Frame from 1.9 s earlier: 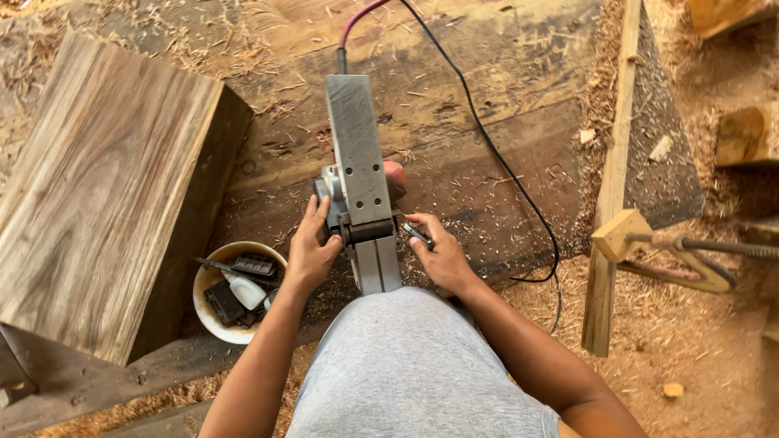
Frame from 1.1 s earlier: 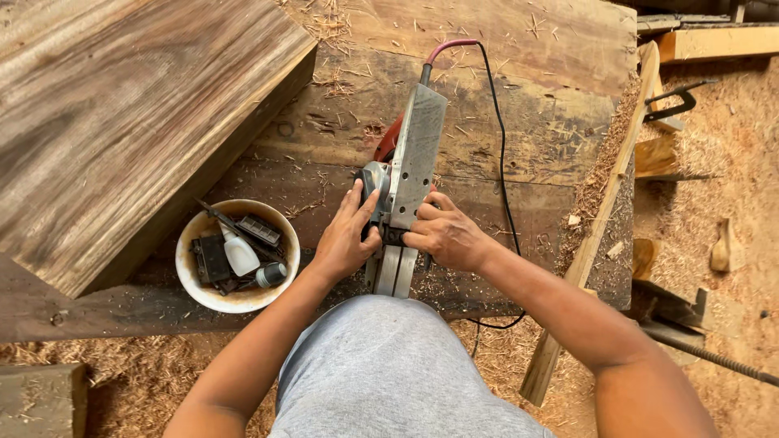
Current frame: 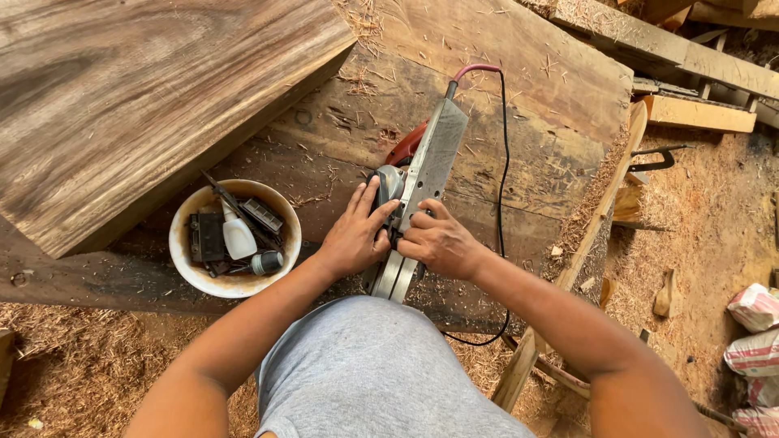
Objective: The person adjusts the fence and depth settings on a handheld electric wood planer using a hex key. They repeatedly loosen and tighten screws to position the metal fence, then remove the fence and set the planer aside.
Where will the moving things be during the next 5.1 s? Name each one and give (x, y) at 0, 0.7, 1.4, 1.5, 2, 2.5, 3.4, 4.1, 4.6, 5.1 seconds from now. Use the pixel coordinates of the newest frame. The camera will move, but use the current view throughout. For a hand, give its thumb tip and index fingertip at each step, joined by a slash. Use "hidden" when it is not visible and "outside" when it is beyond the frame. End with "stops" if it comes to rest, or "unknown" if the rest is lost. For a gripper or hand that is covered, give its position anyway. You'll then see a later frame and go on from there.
red and silver electric planer: (415, 195) (415, 192) (414, 185) (415, 184) (421, 185) (421, 195) (423, 199) (423, 195) (426, 194) (433, 187)
black T-handle wrench: (410, 248) (412, 255) (408, 258) (408, 254) (411, 253) (436, 260) (417, 263) stops
left hand: (382, 235)/(395, 200) (383, 233)/(394, 206) (387, 232)/(396, 210) (389, 234)/(398, 211) (392, 233)/(401, 209) (391, 235)/(403, 215) (391, 235)/(402, 215) (393, 235)/(403, 214) stops
right hand: (412, 246)/(411, 251) (411, 249)/(412, 249) (406, 246)/(409, 244) (406, 246)/(412, 241) (407, 248)/(414, 240) (429, 252)/(433, 253) (419, 257)/(423, 252) (417, 256)/(422, 248) (421, 251)/(424, 255) (424, 243)/(426, 247)

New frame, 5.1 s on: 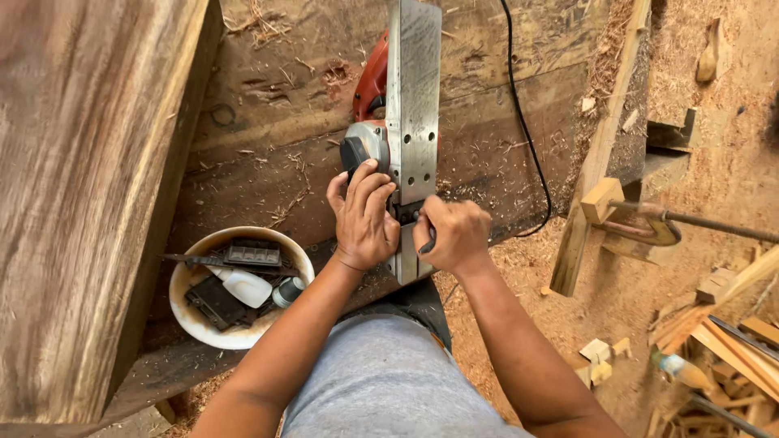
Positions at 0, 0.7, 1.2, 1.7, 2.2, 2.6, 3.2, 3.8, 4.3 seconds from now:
red and silver electric planer: (405, 144) (402, 162) (395, 162) (400, 166) (399, 169) (399, 169) (394, 163) (398, 159) (395, 167)
black T-handle wrench: (428, 236) (443, 215) (426, 204) (427, 221) (430, 218) (419, 223) (418, 218) (419, 212) (408, 210)
left hand: (387, 217)/(389, 187) (382, 219)/(389, 191) (381, 225)/(383, 196) (383, 223)/(384, 196) (381, 231)/(385, 200) (379, 233)/(384, 200) (379, 229)/(382, 200) stops
right hand: (425, 213)/(429, 217) (442, 222)/(440, 217) (441, 216)/(438, 216) (433, 220)/(434, 213) (432, 255)/(432, 217) (428, 255)/(438, 231) (427, 241)/(443, 214) (423, 223)/(441, 210) (432, 237)/(424, 223)

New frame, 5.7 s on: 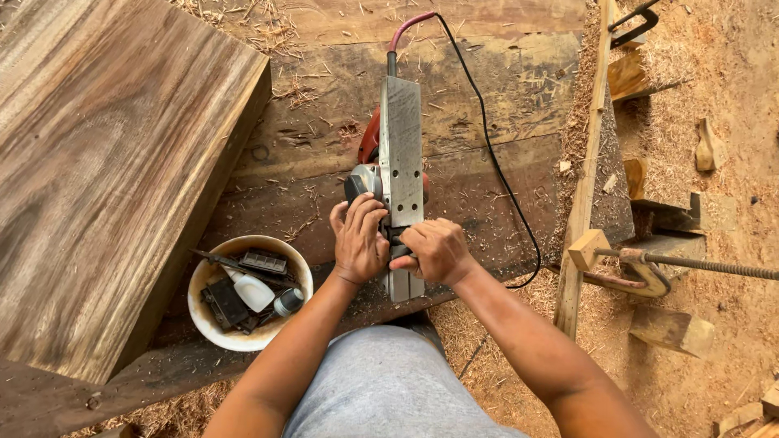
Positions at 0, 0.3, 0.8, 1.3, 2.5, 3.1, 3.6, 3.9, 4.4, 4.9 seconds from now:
red and silver electric planer: (396, 187) (399, 188) (399, 194) (372, 200) (396, 201) (391, 204) (389, 206) (395, 202) (372, 203) (372, 203)
black T-handle wrench: (400, 248) (399, 250) (454, 211) (473, 227) (473, 227) (473, 227) (473, 227) (473, 227) (455, 211) (288, 330)
white bowl of small tools: (250, 293) (250, 293) (250, 293) (250, 293) (250, 293) (250, 293) (250, 293) (250, 293) (226, 283) (257, 293)
left hand: (379, 234)/(382, 211) (379, 236)/(383, 211) (370, 240)/(367, 212) (345, 259)/(369, 259) (320, 215)/(330, 182) (329, 300)/(339, 274) (314, 326)/(319, 299) (260, 329)/(257, 310) (220, 325)/(203, 319) (264, 330)/(241, 313)
right hand: (387, 264)/(415, 245) (386, 267)/(415, 249) (444, 232)/(448, 215) (339, 147)/(325, 126) (400, 262)/(398, 248) (394, 263)/(396, 251) (393, 264)/(395, 256) (398, 258)/(402, 250) (454, 219)/(458, 191) (310, 310)/(292, 309)

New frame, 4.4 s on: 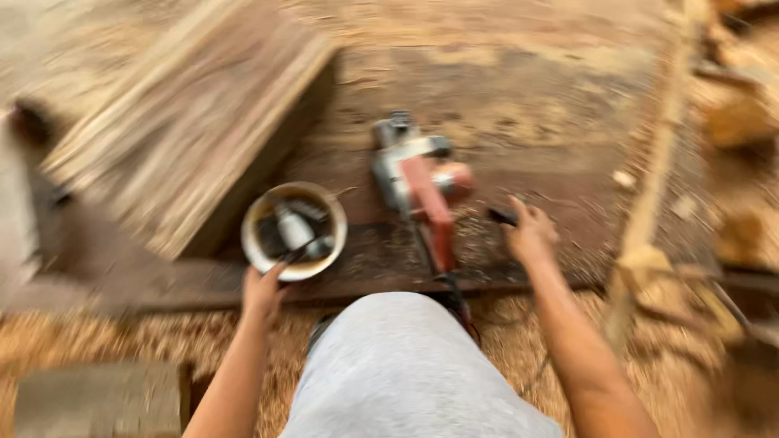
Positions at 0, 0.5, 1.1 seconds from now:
black T-handle wrench: (504, 218) (319, 254) (290, 357)
white bowl of small tools: (293, 231) (311, 246) (271, 345)
left hand: (280, 265)/(271, 259) (311, 282)/(299, 264) (293, 374)/(280, 367)
right hand: (505, 229)/(514, 202) (344, 254)/(329, 246) (275, 253)/(251, 244)

